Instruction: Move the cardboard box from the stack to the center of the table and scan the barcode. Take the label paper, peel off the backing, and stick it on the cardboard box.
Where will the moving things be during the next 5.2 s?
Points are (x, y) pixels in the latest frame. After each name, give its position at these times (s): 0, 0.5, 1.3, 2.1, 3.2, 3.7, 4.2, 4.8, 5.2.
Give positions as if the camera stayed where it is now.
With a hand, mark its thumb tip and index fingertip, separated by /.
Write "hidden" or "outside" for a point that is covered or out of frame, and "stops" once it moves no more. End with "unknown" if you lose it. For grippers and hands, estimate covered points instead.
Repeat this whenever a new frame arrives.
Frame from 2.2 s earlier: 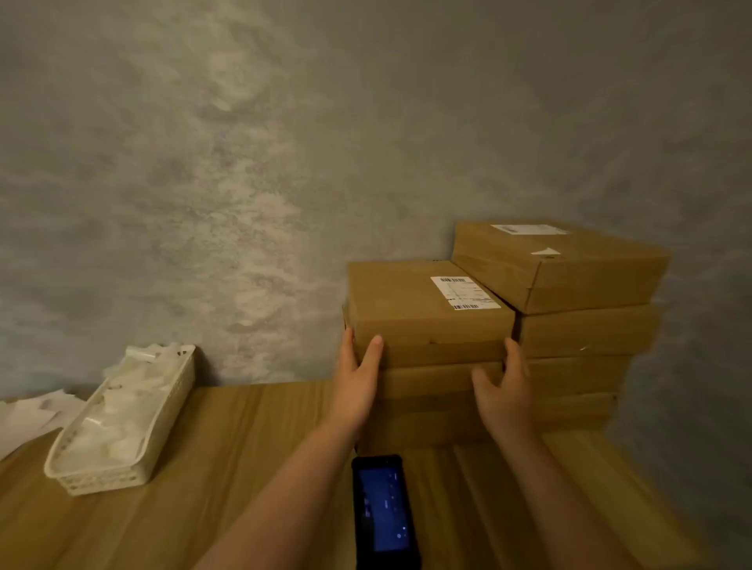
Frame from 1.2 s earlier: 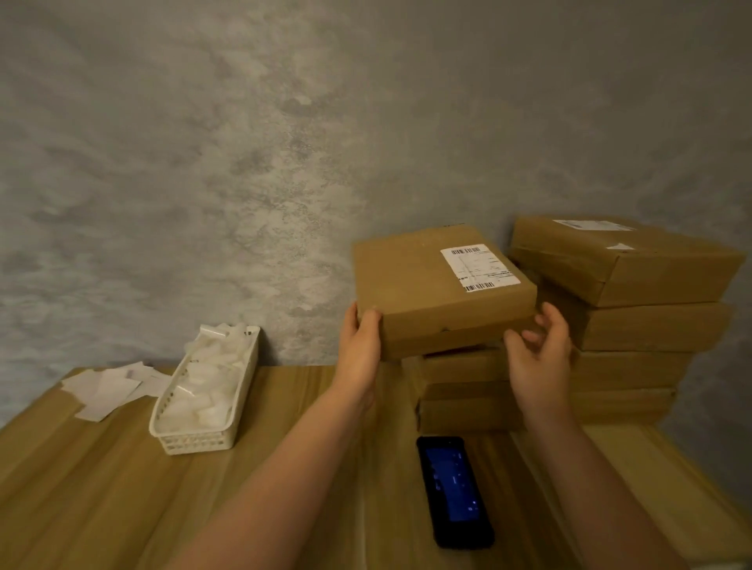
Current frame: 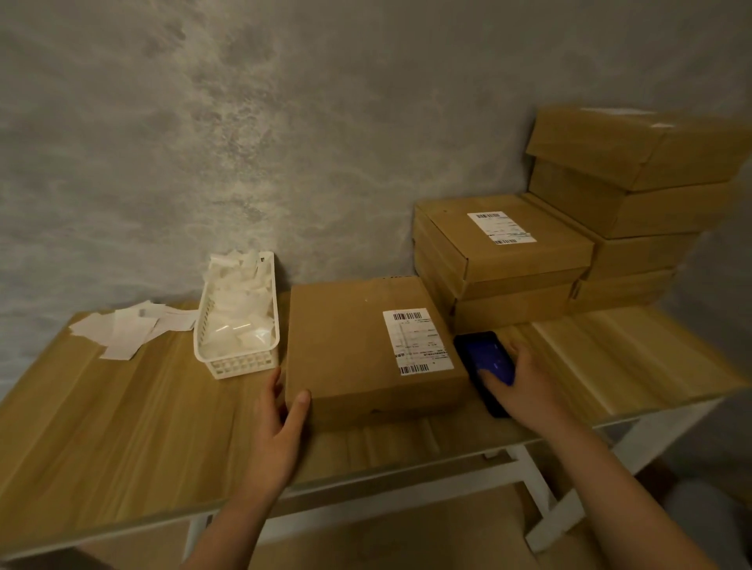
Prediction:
cardboard box with shipping label: (370, 348) (369, 349) (366, 348) (369, 347) (361, 329) stops
black handheld scanner phone: (488, 368) (489, 363) (477, 343) (493, 371) (497, 378) stops
white label sticker: hidden hidden hidden hidden hidden (129, 332) (114, 307) (316, 339) (340, 357)
left hand: (304, 388)/(286, 360) (293, 387)/(287, 363) (293, 392)/(291, 364) (294, 394)/(292, 364) (144, 351)/(142, 352) (124, 347)/(124, 358) (95, 319)/(99, 317) (276, 362)/(287, 351) (290, 347)/(303, 359)
right hand: (475, 377)/(503, 347) (471, 389)/(497, 357) (460, 363)/(486, 333) (481, 397)/(509, 373) (294, 338)/(300, 306) (290, 339)/(295, 312) (293, 340)/(294, 316) (330, 325)/(324, 322) (355, 342)/(349, 338)

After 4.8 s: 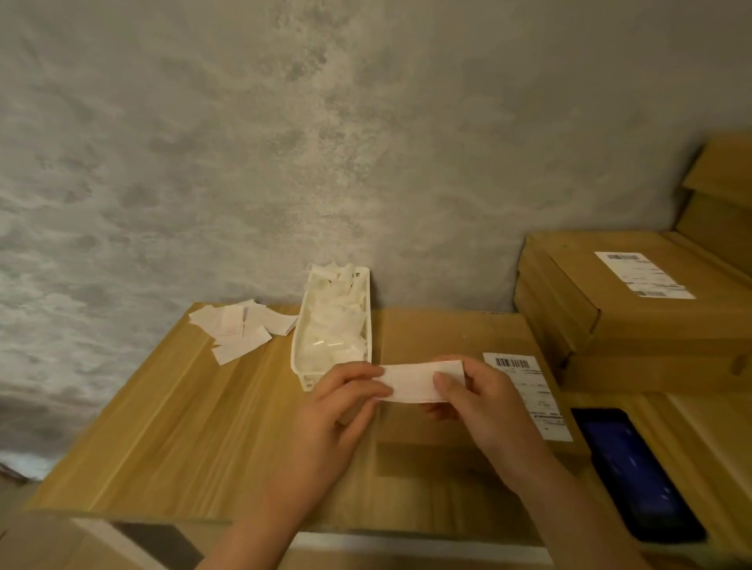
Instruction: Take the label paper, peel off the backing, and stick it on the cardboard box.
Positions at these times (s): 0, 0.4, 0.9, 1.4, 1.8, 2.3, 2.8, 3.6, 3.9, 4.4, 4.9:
white label sticker: (421, 382) (446, 407) (458, 400) (458, 393) (451, 407) (450, 410) (448, 413) (443, 375) (405, 415) (421, 349) (456, 338)
white label backing paper: hidden hidden hidden hidden hidden hidden hidden hidden hidden (365, 344) (321, 321)
left hand: (377, 399)/(388, 389) (392, 385)/(404, 400) (398, 396)/(413, 415) (409, 404)/(417, 421) (392, 387)/(400, 403) (387, 397)/(395, 412) (388, 400)/(396, 415) (409, 390)/(414, 397) (404, 383)/(411, 390) (342, 331)/(344, 343) (323, 300)/(318, 309)
right hand: (437, 368)/(432, 364) (465, 394)/(459, 388) (477, 391)/(474, 385) (475, 385)/(472, 381) (466, 392)/(459, 389) (463, 395)/(458, 393) (461, 397)/(455, 394) (414, 396)/(415, 404) (406, 392)/(400, 401) (443, 344)/(436, 357) (478, 333)/(467, 337)

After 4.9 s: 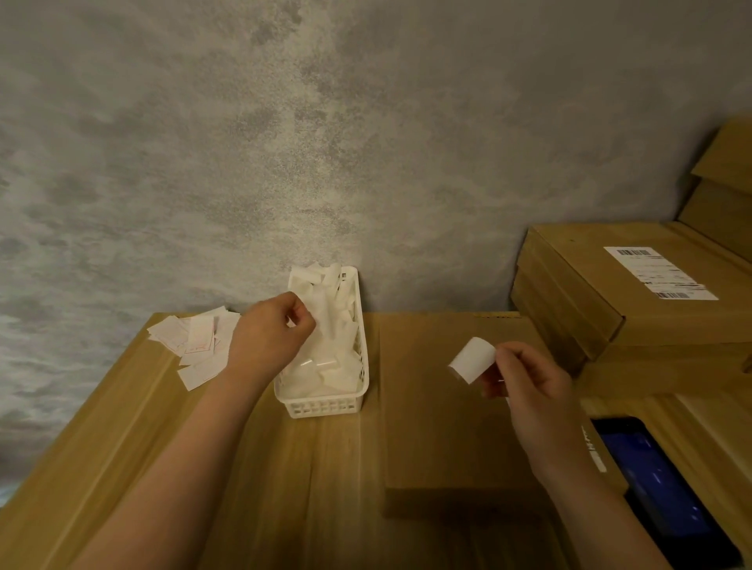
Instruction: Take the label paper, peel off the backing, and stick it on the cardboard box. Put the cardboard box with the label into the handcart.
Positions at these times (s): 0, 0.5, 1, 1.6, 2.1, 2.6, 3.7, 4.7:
cardboard box with shipping label: (470, 405) (470, 405) (470, 405) (470, 405) (470, 405) (470, 405) (491, 414) outside
white label sticker: (472, 360) (479, 371) (495, 396) (466, 445) (469, 454) (459, 457) (460, 461) outside
left hand: (309, 313)/(303, 324) (357, 327)/(356, 330) (482, 416)/(483, 409) (418, 436)/(420, 473) (425, 441)/(419, 461) (426, 445)/(413, 442) (383, 447)/(399, 435) outside
right hand: (497, 353)/(486, 359) (503, 358)/(491, 365) (518, 390)/(495, 402) (512, 443)/(527, 466) (502, 445)/(523, 478) (491, 445)/(510, 464) (608, 436)/(585, 419) (258, 536)/outside

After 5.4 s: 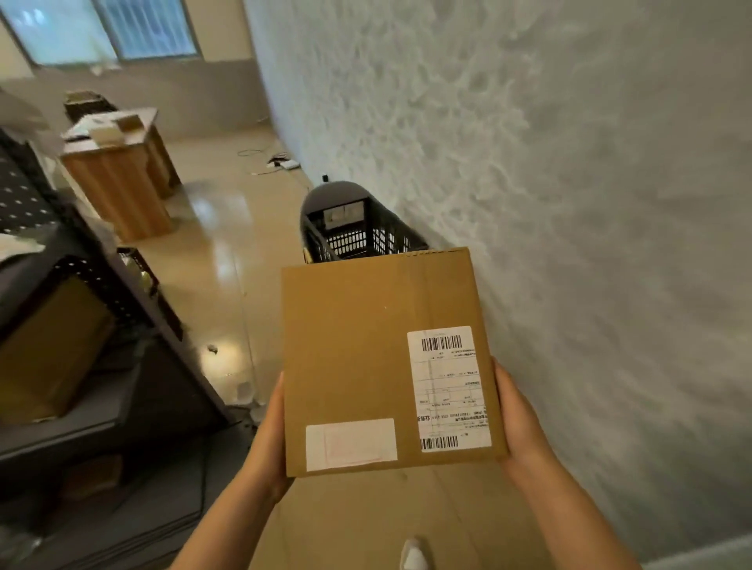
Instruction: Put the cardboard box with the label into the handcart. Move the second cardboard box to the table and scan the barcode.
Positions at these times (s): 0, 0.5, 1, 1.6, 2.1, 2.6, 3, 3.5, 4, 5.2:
cardboard box with shipping label: (388, 364) (365, 247) (361, 215) (357, 234) (354, 255) (350, 248) (350, 248) (350, 248) hidden hidden
white label sticker: (350, 444) (350, 288) (352, 239) (357, 248) (358, 269) (355, 264) (355, 264) (355, 264) hidden hidden
left hand: (298, 371)/(329, 384) (311, 253)/(330, 262) (323, 220)/(331, 232) (343, 241)/(333, 248) (346, 264)/(330, 268) (352, 237)/(345, 236) (368, 209)/(370, 206) (445, 227)/(454, 231) (647, 432)/(663, 451) unknown
right hand: (488, 359)/(453, 371) (419, 237)/(402, 253) (400, 204)/(396, 210) (375, 232)/(381, 233) (372, 256)/(376, 253) (370, 228)/(374, 230) (399, 200)/(406, 199) (482, 264)/(492, 269) outside unknown

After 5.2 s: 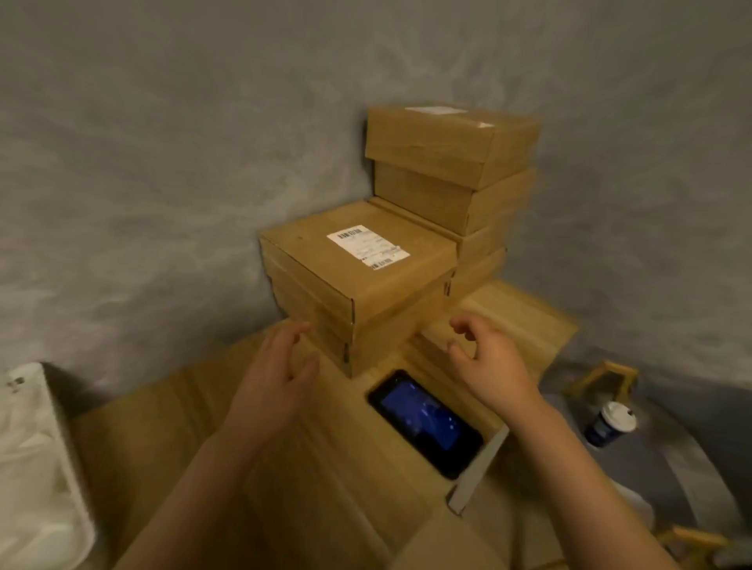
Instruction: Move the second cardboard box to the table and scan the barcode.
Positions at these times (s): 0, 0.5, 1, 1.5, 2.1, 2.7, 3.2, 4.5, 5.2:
cardboard box with shipping label: (358, 261) (364, 264) (282, 309) (270, 432) (273, 449) stops
black handheld scanner phone: (424, 422) (424, 422) (424, 422) (424, 422) (413, 407) (418, 391) (393, 418) (410, 386) (413, 402)
left hand: (315, 351)/(313, 322) (332, 295)/(312, 277) (222, 392)/(200, 366) outside/(167, 529) outside/(158, 555) outside/(160, 559) outside/(166, 558) outside/(157, 557) outside
right hand: (448, 339)/(451, 319) (441, 265)/(452, 248) (398, 306)/(400, 280) (384, 439)/(398, 410) (410, 448)/(421, 383) (430, 442)/(422, 362) (425, 488)/(396, 390) (430, 437)/(437, 377) (429, 428)/(433, 388)

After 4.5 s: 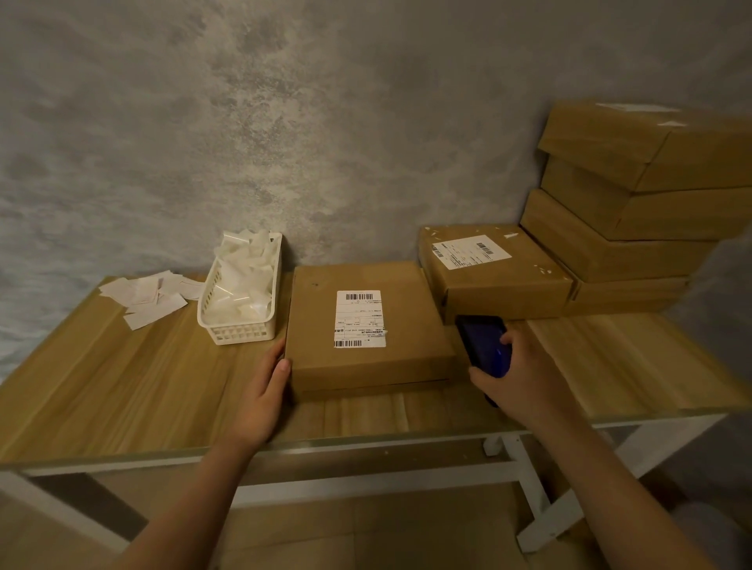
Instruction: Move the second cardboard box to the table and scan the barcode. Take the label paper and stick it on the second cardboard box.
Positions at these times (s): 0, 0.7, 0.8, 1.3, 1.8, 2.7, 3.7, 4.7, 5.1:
black handheld scanner phone: (486, 350) (489, 371) (484, 367) (499, 376) stops
white label sticker: (156, 311) (156, 311) (156, 311) (156, 311) (156, 311) (161, 303) (345, 306) (356, 304) (354, 303)
left hand: (288, 355)/(290, 334) (282, 354)/(290, 337) (276, 359)/(284, 342) (161, 343)/(166, 340) (146, 320)/(129, 308) (128, 309)/(133, 314) (292, 295)/(301, 299) (306, 299)/(316, 306) (303, 299)/(314, 305)
right hand: (468, 370)/(500, 337) (475, 370)/(498, 350) (468, 355)/(482, 336) (322, 304)/(330, 288) (303, 300)/(318, 286) (303, 299)/(316, 286) (350, 294)/(350, 283) (359, 292)/(356, 286) (356, 291)/(352, 280)

